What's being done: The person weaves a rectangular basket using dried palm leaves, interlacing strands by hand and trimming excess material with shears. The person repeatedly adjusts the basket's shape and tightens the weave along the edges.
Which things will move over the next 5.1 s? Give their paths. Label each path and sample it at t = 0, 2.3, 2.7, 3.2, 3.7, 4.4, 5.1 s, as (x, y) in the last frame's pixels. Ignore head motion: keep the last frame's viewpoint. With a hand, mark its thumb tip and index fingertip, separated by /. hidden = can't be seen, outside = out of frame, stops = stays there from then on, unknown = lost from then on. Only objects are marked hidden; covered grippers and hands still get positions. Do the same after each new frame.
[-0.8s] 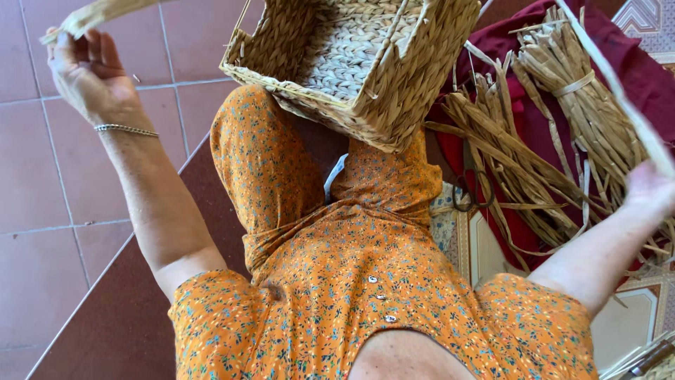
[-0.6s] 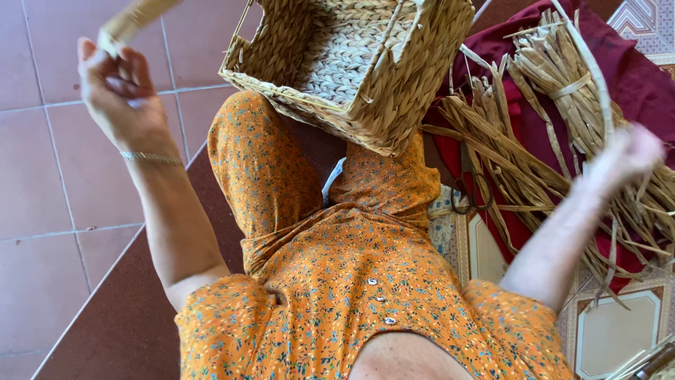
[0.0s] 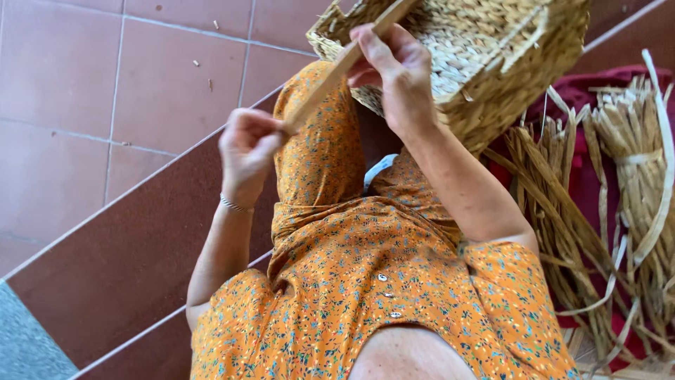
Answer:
rectangular woven basket: (464, 58) (460, 72) (454, 76) (459, 74) (454, 76) stops
tan dried palm leaf strip: (343, 65) hidden (587, 130) (571, 130) (564, 131) (566, 134) (571, 127)
left hand: (284, 126)/(274, 114) (431, 101)/(429, 94) (450, 83)/(448, 88) (452, 95)/(454, 97) (453, 96)/(457, 97) (454, 97)/(459, 92) (455, 104)/(459, 95)

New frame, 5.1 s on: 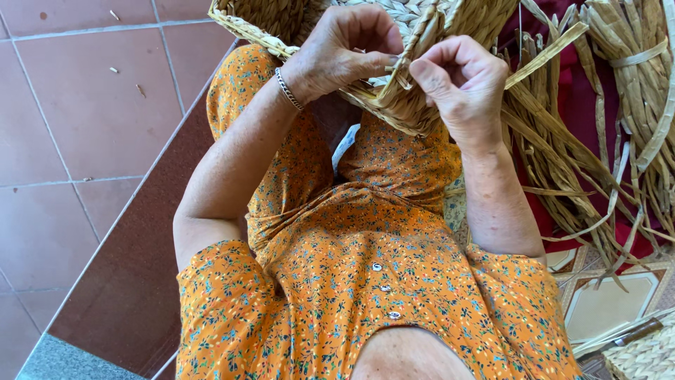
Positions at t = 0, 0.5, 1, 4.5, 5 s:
rectangular woven basket: (371, 37) (371, 37) (374, 35) (371, 12) (388, 26)
tan dried palm leaf strip: (530, 66) (526, 70) (541, 93) (247, 37) (265, 80)
left hand: (395, 65)/(397, 53) (393, 61)/(400, 53) (362, 51)/(363, 47) (92, 29)/(91, 27) (142, 128)/(134, 118)
right hand: (419, 63)/(425, 66) (412, 56)/(418, 61) (432, 78)/(438, 76) (419, 73)/(426, 75) (423, 62)/(424, 66)

